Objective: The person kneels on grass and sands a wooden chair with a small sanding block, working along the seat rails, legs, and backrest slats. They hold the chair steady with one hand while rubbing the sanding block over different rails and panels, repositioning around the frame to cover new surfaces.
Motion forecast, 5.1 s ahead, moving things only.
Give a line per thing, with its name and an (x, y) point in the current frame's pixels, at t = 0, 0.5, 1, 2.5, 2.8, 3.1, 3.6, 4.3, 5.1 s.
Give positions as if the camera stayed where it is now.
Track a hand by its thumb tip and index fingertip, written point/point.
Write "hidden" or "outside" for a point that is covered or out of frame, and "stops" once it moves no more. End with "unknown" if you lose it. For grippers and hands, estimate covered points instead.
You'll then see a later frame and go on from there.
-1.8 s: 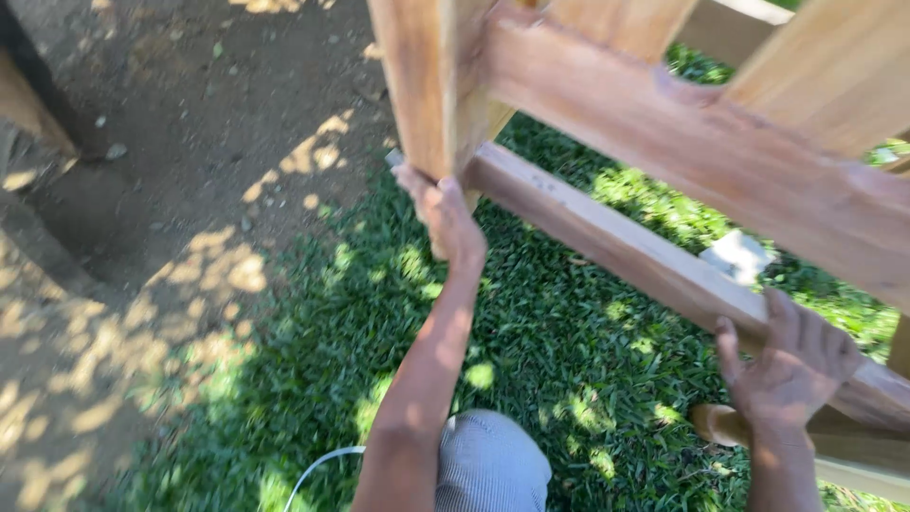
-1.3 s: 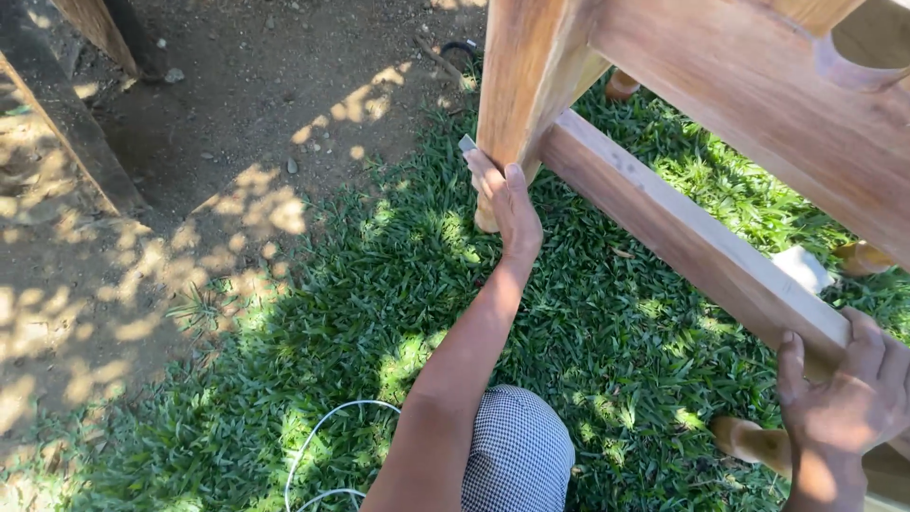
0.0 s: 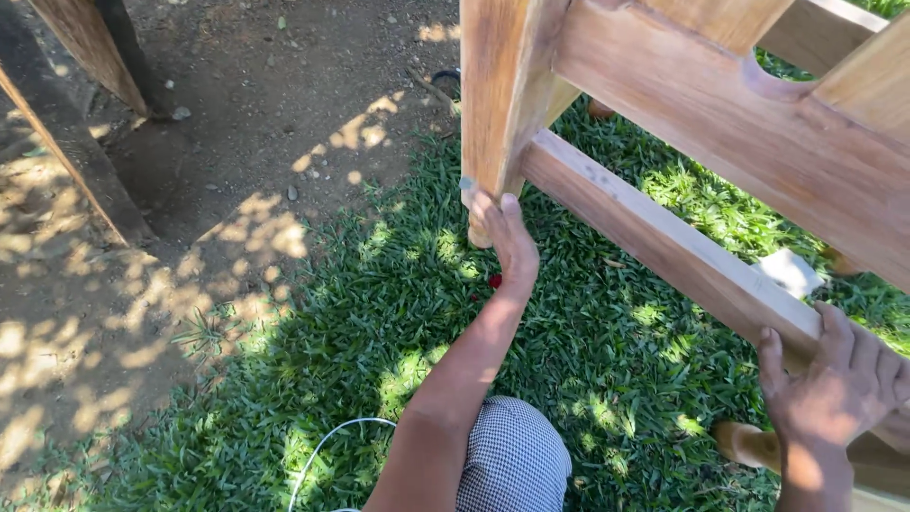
small gray sanding block: (468, 189) (500, 220) (527, 246) (540, 297) (679, 245) (655, 226) (745, 289) (594, 187) (579, 189)
left hand: (509, 200)/(475, 189) (500, 209)/(475, 209) (478, 221)/(479, 223) (525, 296)/(525, 290) (617, 246)/(635, 231) (614, 256)/(650, 223) (712, 339)/(750, 297) (596, 230)/(592, 176) (592, 231)/(586, 173)
right hand: (777, 348)/(817, 336) (766, 342)/(809, 327) (783, 340)/(825, 319) (767, 355)/(828, 342) (771, 381)/(838, 348) (833, 387)/(908, 368) (856, 393)/(903, 383) (832, 389)/(854, 382) (827, 400)/(839, 383)

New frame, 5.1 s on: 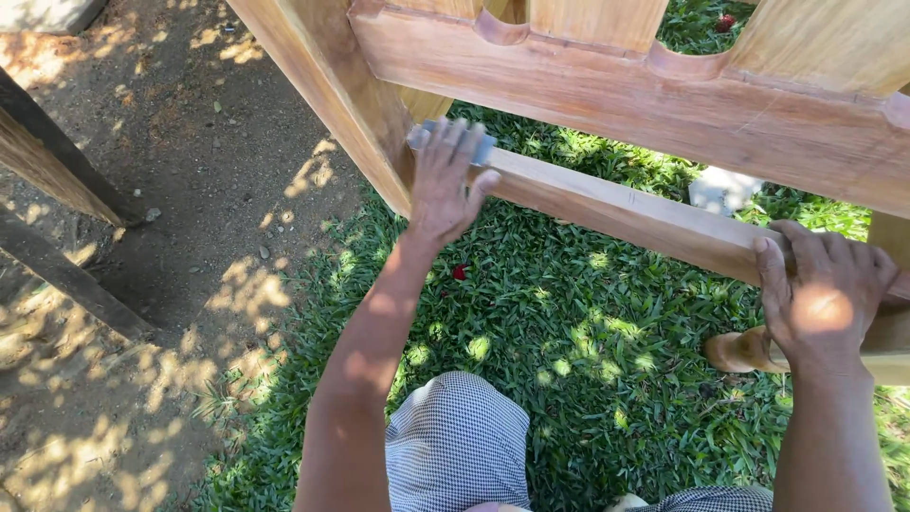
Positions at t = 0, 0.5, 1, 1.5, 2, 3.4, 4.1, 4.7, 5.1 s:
small gray sanding block: (452, 142) (595, 199) (495, 157) (469, 136) (794, 246) (874, 271) (803, 235) (841, 254) (624, 184)
left hand: (497, 177)/(474, 126) (626, 261)/(615, 182) (502, 175)/(525, 157) (473, 153)/(486, 137) (788, 279)/(811, 221) (848, 302)/outside (789, 263)/(843, 231) (828, 283)/(860, 253) (623, 205)/(642, 179)
right hand: (772, 267)/(783, 247) (710, 246)/(739, 217) (631, 293)/(637, 269) (598, 420)/(602, 375) (593, 436)/(595, 381) (602, 445)/(605, 387) (604, 443)/(607, 383) (600, 454)/(600, 385) (607, 449)/(605, 384)

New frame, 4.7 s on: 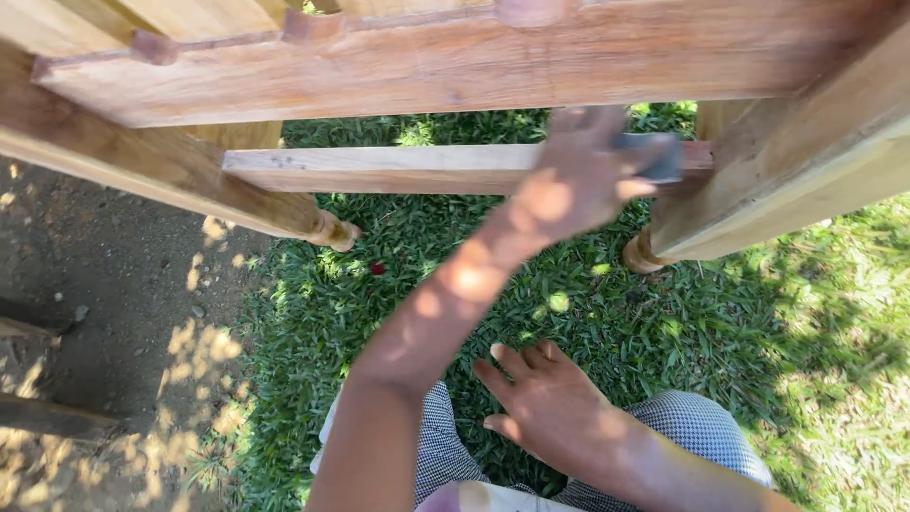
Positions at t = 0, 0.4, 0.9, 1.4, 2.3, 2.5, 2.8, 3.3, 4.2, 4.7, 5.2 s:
small gray sanding block: (644, 158) (435, 160) (423, 167) (323, 159) (254, 264) (173, 260) (135, 229) (172, 242) (222, 260) (201, 262) (298, 251)
left hand: (646, 189)/(657, 152) (444, 180)/(447, 149) (433, 188)/(421, 162) (332, 179)/(315, 154) (281, 275)/(257, 252) (200, 272)/(164, 258) (166, 223)/(116, 215) unknown
right hand: (492, 430)/(477, 363) (493, 425)/(480, 361) (492, 427)/(479, 365) (492, 426)/(481, 364) (484, 393)/(471, 339) (481, 320)/(480, 267) (474, 237)/(490, 191) (489, 235)/(507, 192) (487, 258)/(510, 207) (503, 241)/(526, 200) (505, 286)/(512, 230)

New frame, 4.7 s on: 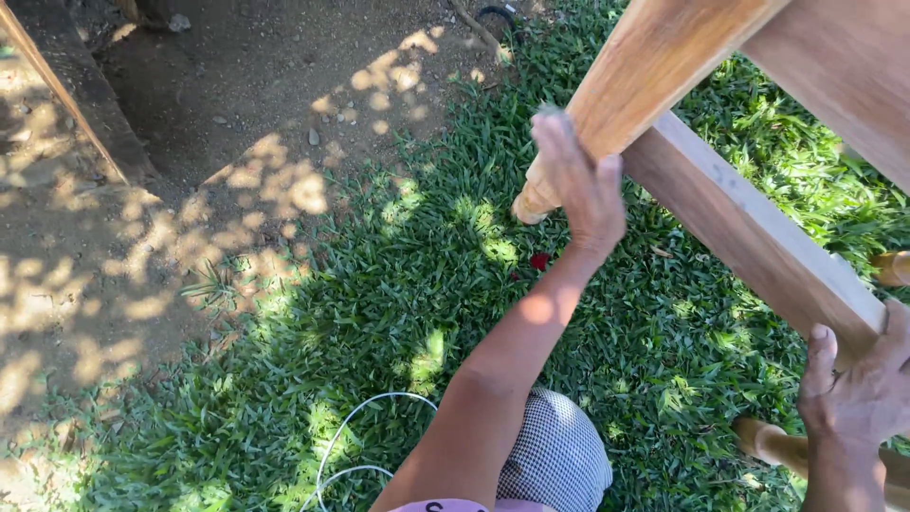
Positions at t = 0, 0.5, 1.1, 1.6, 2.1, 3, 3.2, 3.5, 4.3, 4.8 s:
small gray sanding block: (550, 121) (522, 163) (838, 206) (906, 333) outside outside hidden hidden hidden hidden
left hand: (612, 155)/(553, 118) (515, 167)/(523, 155) (795, 222)/(853, 190) (884, 358)/outside (885, 428)/outside unknown
right hand: (818, 331)/(886, 320) (827, 378)/(898, 343) (680, 486)/(669, 426) (645, 498)/(631, 450) (635, 492)/(623, 445) unknown

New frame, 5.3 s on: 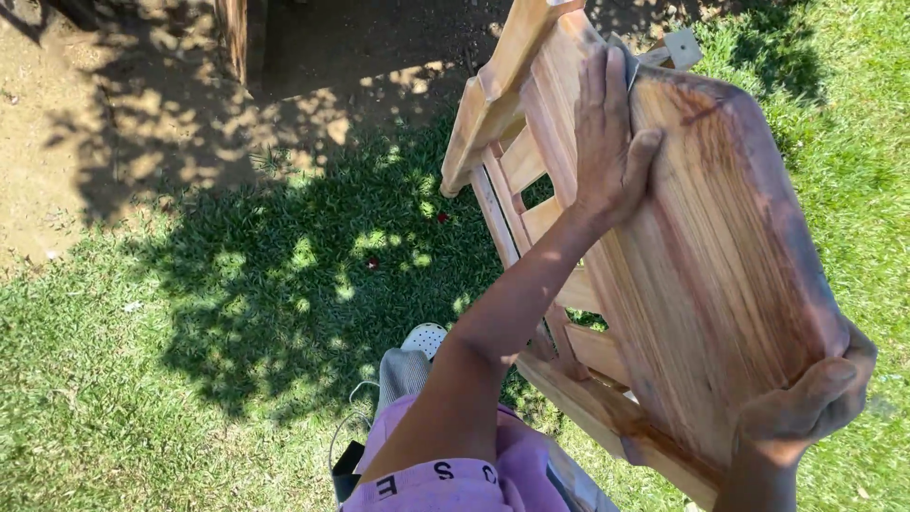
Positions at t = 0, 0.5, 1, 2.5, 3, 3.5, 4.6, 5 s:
small gray sanding block: (614, 65) (663, 133) (657, 219) (582, 97) (572, 79) (661, 108) (729, 342) (718, 367)
left hand: (666, 146)/(623, 68) (687, 224)/(665, 130) (691, 318)/(679, 227) (634, 163)/(585, 92) (631, 140)/(580, 78) (708, 196)/(672, 120) (721, 420)/(742, 352) (714, 457)/(732, 378)
right hand: (841, 385)/(808, 343) (845, 368)/(817, 334) (847, 395)/(860, 363) unknown

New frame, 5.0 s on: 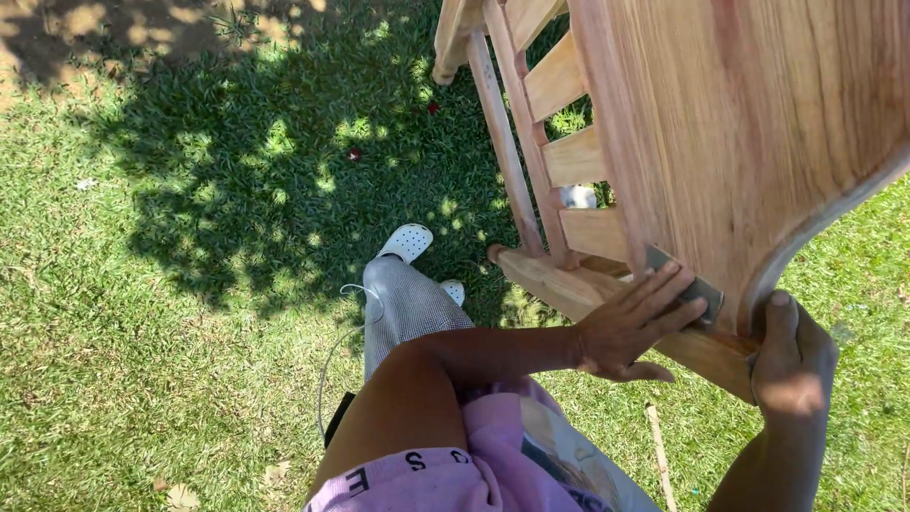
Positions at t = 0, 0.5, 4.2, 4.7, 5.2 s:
small gray sanding block: (684, 284) (682, 217) outside (554, 37) (594, 4)
left hand: (674, 376)/(698, 295) (682, 305)/(681, 210) (579, 48)/outside (608, 118)/(570, 43) (644, 60)/(609, 3)
right hand: (784, 298)/(758, 312) (793, 315)/(758, 335) unknown

